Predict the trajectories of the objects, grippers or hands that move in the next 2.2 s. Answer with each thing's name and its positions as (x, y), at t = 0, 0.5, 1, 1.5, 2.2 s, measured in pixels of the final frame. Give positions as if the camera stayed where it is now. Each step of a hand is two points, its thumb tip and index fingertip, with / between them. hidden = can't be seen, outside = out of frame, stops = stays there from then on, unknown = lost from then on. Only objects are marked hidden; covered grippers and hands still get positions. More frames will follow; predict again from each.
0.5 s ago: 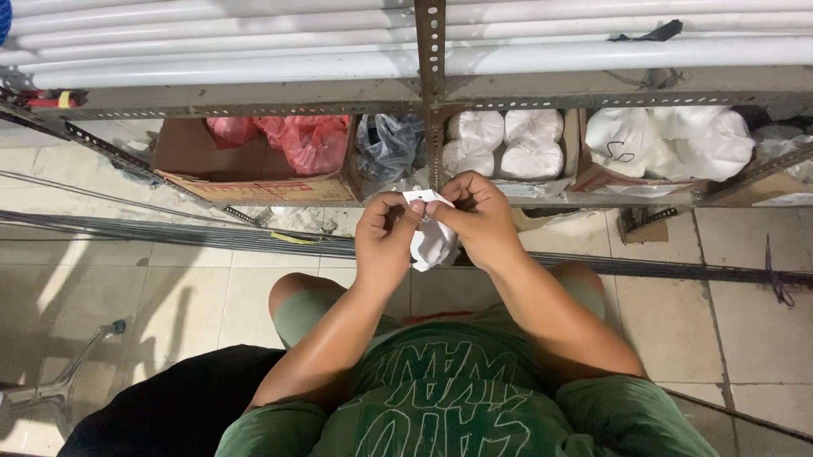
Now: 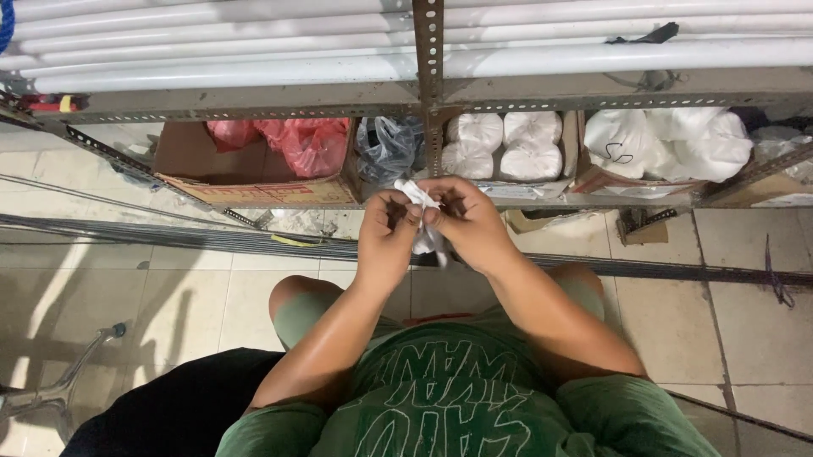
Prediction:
small white cloth: (427, 222) (431, 236) (431, 232) (427, 224) (421, 200)
right hand: (420, 216)/(422, 186) (421, 218)/(435, 200) (431, 201)/(436, 187) (417, 217)/(429, 193) (426, 205)/(415, 203)

